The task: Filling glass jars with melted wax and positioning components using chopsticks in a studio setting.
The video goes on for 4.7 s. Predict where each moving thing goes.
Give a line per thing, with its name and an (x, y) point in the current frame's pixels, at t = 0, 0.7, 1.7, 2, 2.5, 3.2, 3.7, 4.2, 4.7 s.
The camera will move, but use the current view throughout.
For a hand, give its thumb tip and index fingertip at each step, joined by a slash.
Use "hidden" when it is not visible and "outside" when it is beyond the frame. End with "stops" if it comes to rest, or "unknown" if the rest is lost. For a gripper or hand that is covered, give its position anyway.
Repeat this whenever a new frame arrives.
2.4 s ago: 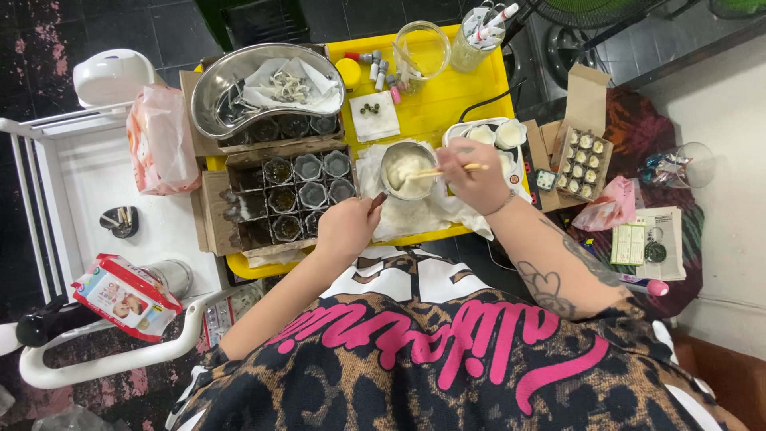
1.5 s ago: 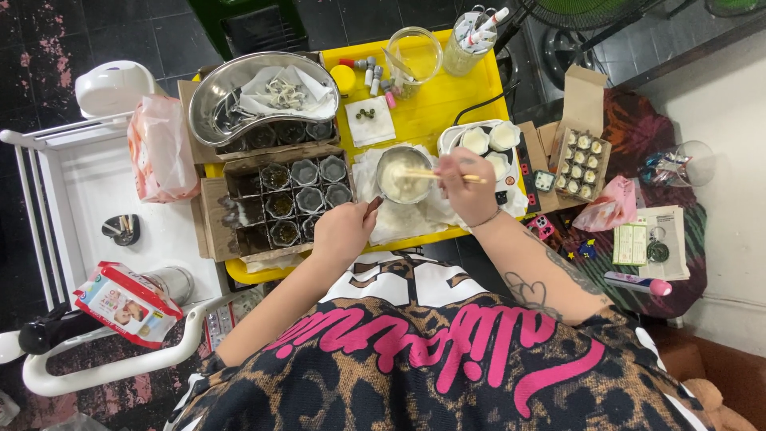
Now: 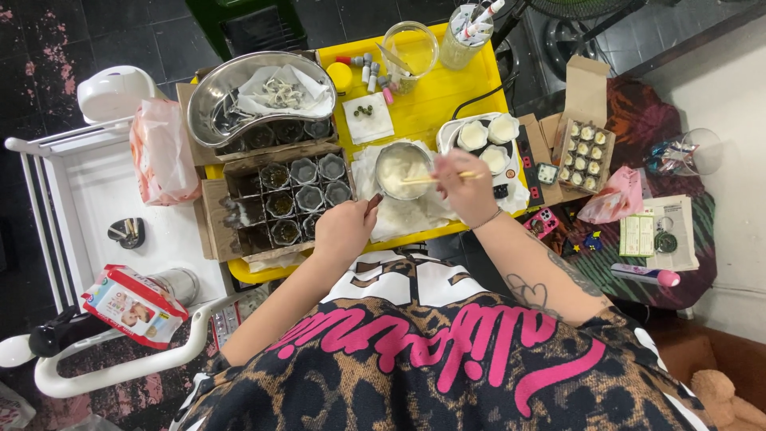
pair of wooden chopsticks: (437, 178) (444, 205) (427, 211) (442, 214) (473, 210) (463, 203) (465, 211) (457, 229) (465, 202)
right hand: (438, 163)/(434, 182) (441, 219)/(438, 215) (428, 237)/(426, 229) (455, 243)/(445, 241) (481, 229)/(477, 225) (484, 211)/(482, 203) (473, 234)/(468, 226) (472, 252)/(462, 253) (484, 206)/(485, 202)

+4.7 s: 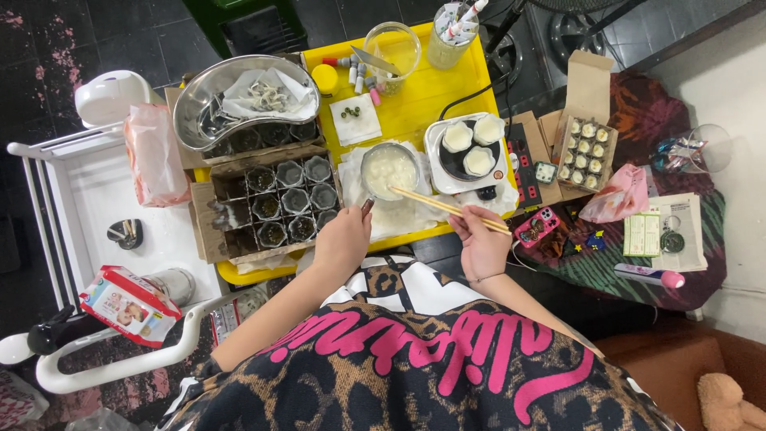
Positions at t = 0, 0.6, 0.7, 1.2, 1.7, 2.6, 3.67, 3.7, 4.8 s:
pair of wooden chopsticks: (450, 210) (485, 208) (476, 206) (476, 204) (486, 204) (479, 194) (483, 199) (485, 199) (505, 206)
right hand: (470, 213)/(470, 209) (507, 211)/(509, 207) (494, 207)/(496, 203) (495, 211)/(500, 206) (504, 211)/(510, 208) (504, 192)/(507, 190) (503, 204)/(511, 202) (505, 204)/(514, 202) (535, 213)/(542, 207)

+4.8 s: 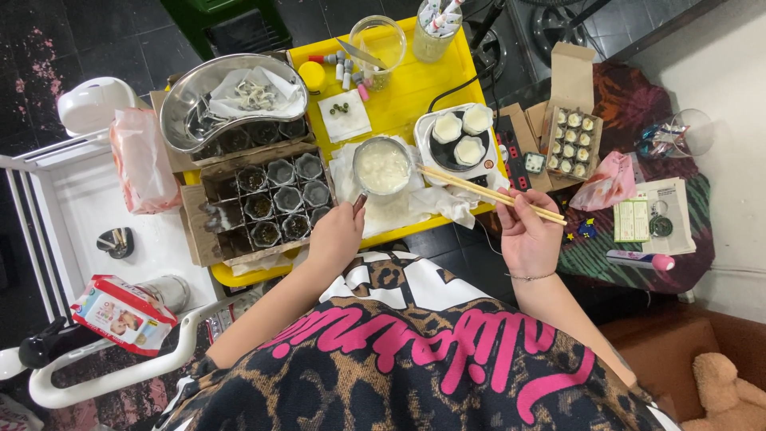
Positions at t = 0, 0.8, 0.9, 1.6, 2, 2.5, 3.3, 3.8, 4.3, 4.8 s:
small steel saucepan with brown handle: (383, 166) (356, 156) (357, 156) (380, 166) stops
pair of wooden chopsticks: (492, 194) (483, 196) (484, 196) (585, 199) (642, 179) (666, 161) (665, 158) (631, 158) (524, 190) (468, 216)
small faceted glass jar with white wax: (476, 120) (476, 120) (476, 120) (476, 120) (476, 120) (476, 118) (476, 115) (429, 162) (408, 216) (405, 223)
left hand: (363, 211)/(351, 218) (344, 202)/(332, 211) (345, 201)/(332, 211) (380, 197)/(371, 169) (496, 142)/(521, 118) (505, 142)/(497, 117) (504, 129)/(484, 113) (458, 184)/(439, 153) (422, 230)/(410, 204) (418, 236)/(403, 214)
right hand: (522, 200)/(528, 194) (520, 200)/(518, 192) (522, 199)/(520, 191) (636, 231)/(629, 221) (705, 206)/(695, 196) (738, 180)/(724, 172) (734, 175)/(723, 164) (697, 161)/(688, 158) (552, 177)/(537, 179) (472, 214)/(469, 211)

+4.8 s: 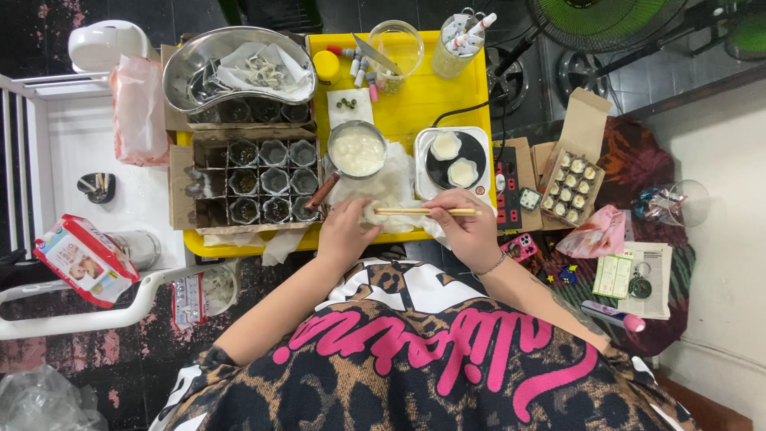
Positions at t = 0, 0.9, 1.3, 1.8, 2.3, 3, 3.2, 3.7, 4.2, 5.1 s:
pair of wooden chopsticks: (427, 212) (400, 219) (394, 221) (382, 226) (387, 216) (390, 215) (387, 225) (401, 208) (397, 237) (386, 230)
right hand: (432, 210)/(430, 207) (400, 216)/(401, 214) (388, 221)/(391, 217) (377, 228)/(371, 223) (373, 205)/(386, 214) (375, 211)/(394, 218) (368, 227)/(391, 228) (393, 185)/(399, 211) (387, 231)/(396, 238) (366, 229)/(386, 231)

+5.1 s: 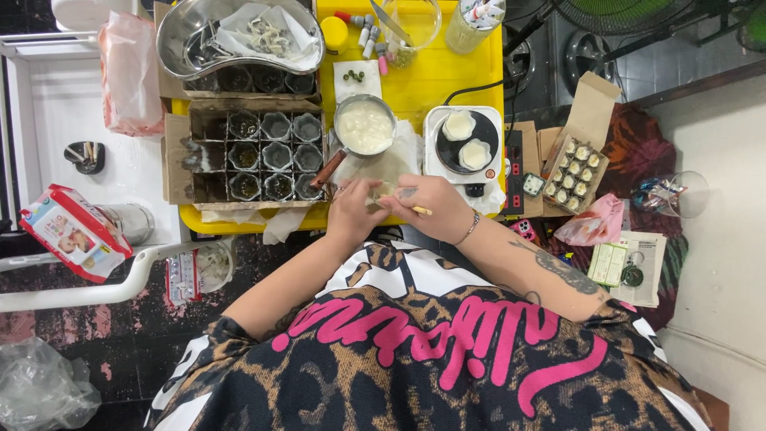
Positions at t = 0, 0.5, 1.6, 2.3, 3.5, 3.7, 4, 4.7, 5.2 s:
pair of wooden chopsticks: (405, 206) (442, 188) (409, 133) (430, 138) (401, 143) (403, 147) (405, 147) (426, 144) (432, 146)
small faceted glass jar with white wax: (379, 196) (374, 193) (356, 126) (355, 124) (348, 124) (347, 123) (346, 126) (355, 122) (356, 122)
left hand: (389, 205)/(376, 185) (387, 204)/(375, 176) (349, 149)/(346, 124) (340, 137)/(341, 123) (337, 140)/(337, 116) (341, 143)/(340, 111) (351, 146)/(348, 111) (340, 139)/(345, 110) (341, 142)/(348, 110)
right hand: (384, 204)/(403, 208) (432, 171)/(431, 188) (403, 121)/(401, 138) (434, 124)/(424, 136) (402, 137)/(391, 147) (400, 140)/(391, 151) (403, 139)/(392, 144) (445, 130)/(423, 153) (458, 135)/(432, 151)

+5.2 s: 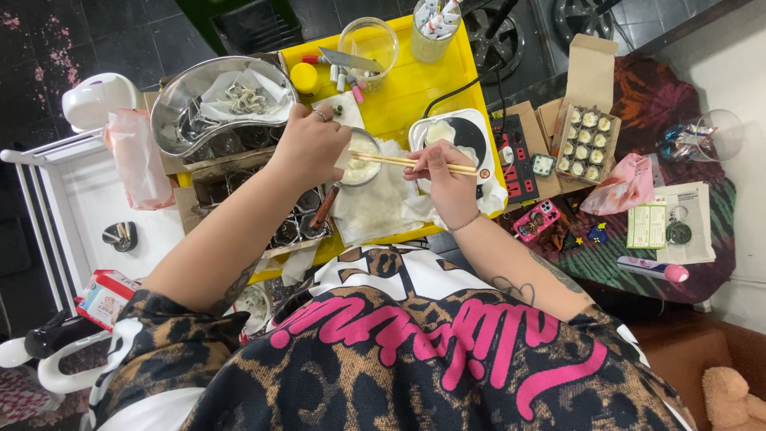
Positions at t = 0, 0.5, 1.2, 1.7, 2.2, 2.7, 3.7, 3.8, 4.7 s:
pair of wooden chopsticks: (414, 163) (418, 158) (419, 163) (416, 155) (426, 151) (414, 167) (419, 180) (417, 181) (415, 168)
left hand: (334, 175)/(334, 145) (344, 175)/(345, 145) (347, 178)/(350, 146) (348, 179)/(351, 147) (348, 182)/(349, 151) (347, 176)/(350, 143) (347, 173)/(345, 144) (345, 172)/(344, 145) (339, 166)/(342, 143)
right hand: (435, 148)/(417, 167) (457, 132)/(437, 160) (453, 135)/(436, 164) (444, 134)/(430, 159) (475, 122)/(454, 150) (450, 149)/(433, 176) (449, 166)/(436, 191) (445, 162)/(431, 188) (447, 150)/(431, 175)

